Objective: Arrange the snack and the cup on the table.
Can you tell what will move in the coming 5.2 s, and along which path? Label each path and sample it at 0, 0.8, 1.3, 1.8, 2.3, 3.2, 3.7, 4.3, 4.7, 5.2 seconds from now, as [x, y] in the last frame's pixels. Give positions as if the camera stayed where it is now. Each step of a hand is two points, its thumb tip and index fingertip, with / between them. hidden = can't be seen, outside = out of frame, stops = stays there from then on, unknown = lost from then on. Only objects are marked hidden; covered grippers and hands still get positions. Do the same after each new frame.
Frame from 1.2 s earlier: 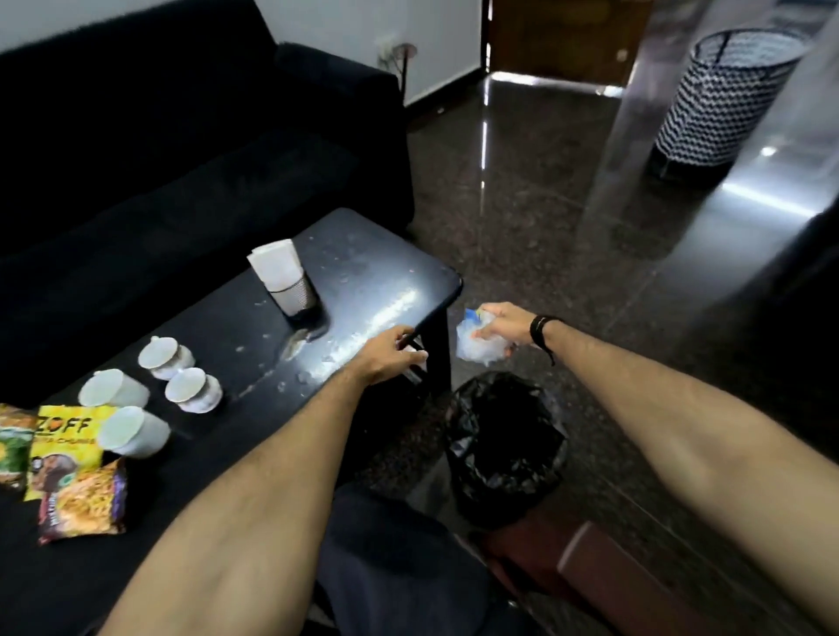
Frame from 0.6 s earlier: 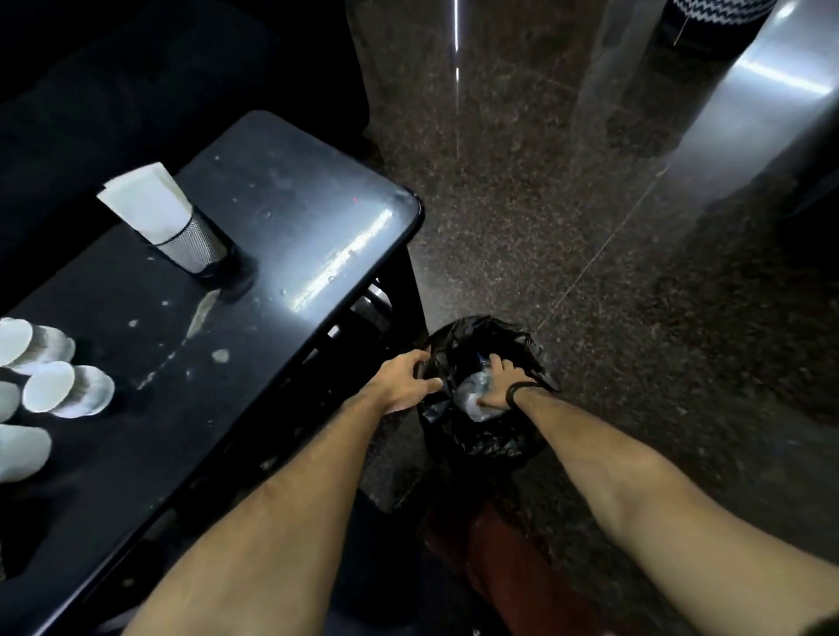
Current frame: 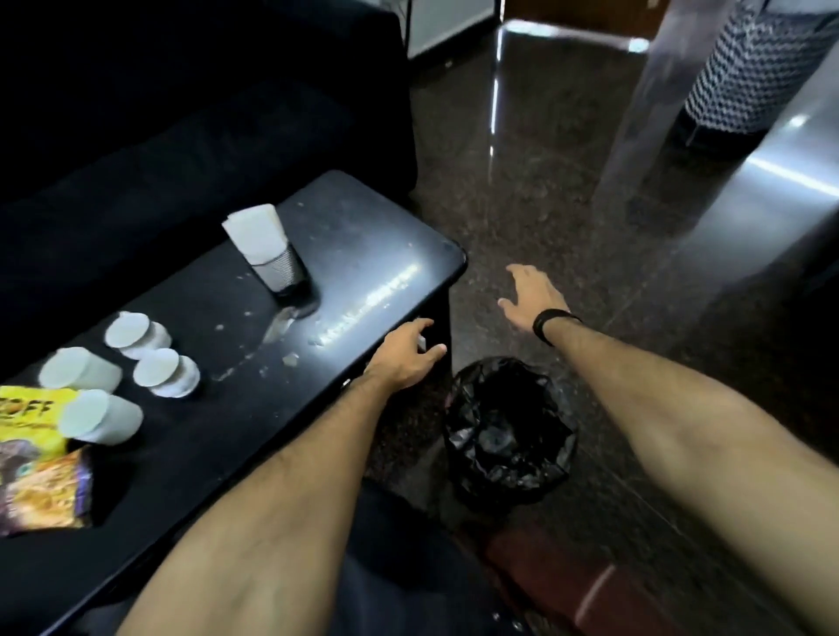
maroon mixture snack packet: [47, 492] [47, 492] [2, 530] [15, 535] [7, 540] [2, 538] [3, 538] outside stops
yellow Zoff soya chunks packet: [29, 425] [29, 425] [29, 425] outside outside outside outside outside outside outside
green snack packet: outside outside outside outside outside outside outside [80, 496] stops
left hand: [443, 349]/[430, 327] outside outside outside outside outside outside outside outside outside
right hand: [502, 301]/[512, 270] outside [10, 543]/outside [9, 468]/outside outside outside outside outside outside outside

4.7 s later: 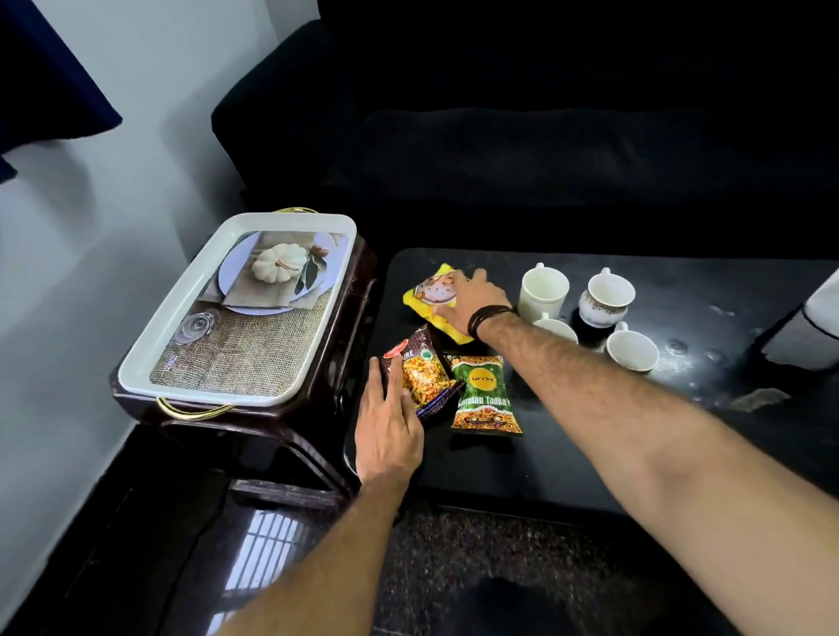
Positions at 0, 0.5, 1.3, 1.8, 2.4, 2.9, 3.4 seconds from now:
maroon mixture snack packet: [423, 372] [425, 373] [423, 375] [418, 356] stops
yellow Zoff soya chunks packet: [442, 302] [444, 297] [458, 289] stops
green snack packet: [484, 393] [484, 393] [478, 378] [483, 357] stops
left hand: [405, 391]/[394, 355] [410, 388]/[398, 355] [393, 414]/[408, 358] [430, 378]/[427, 345] [442, 377]/[423, 338] [453, 383]/[430, 340] [500, 377]/[465, 327]
right hand: [438, 307]/[461, 273] [434, 328]/[430, 293] [465, 406]/[463, 379] [468, 378]/[473, 347] [478, 374]/[479, 339] [530, 389]/[541, 343] [560, 357]/[566, 309]

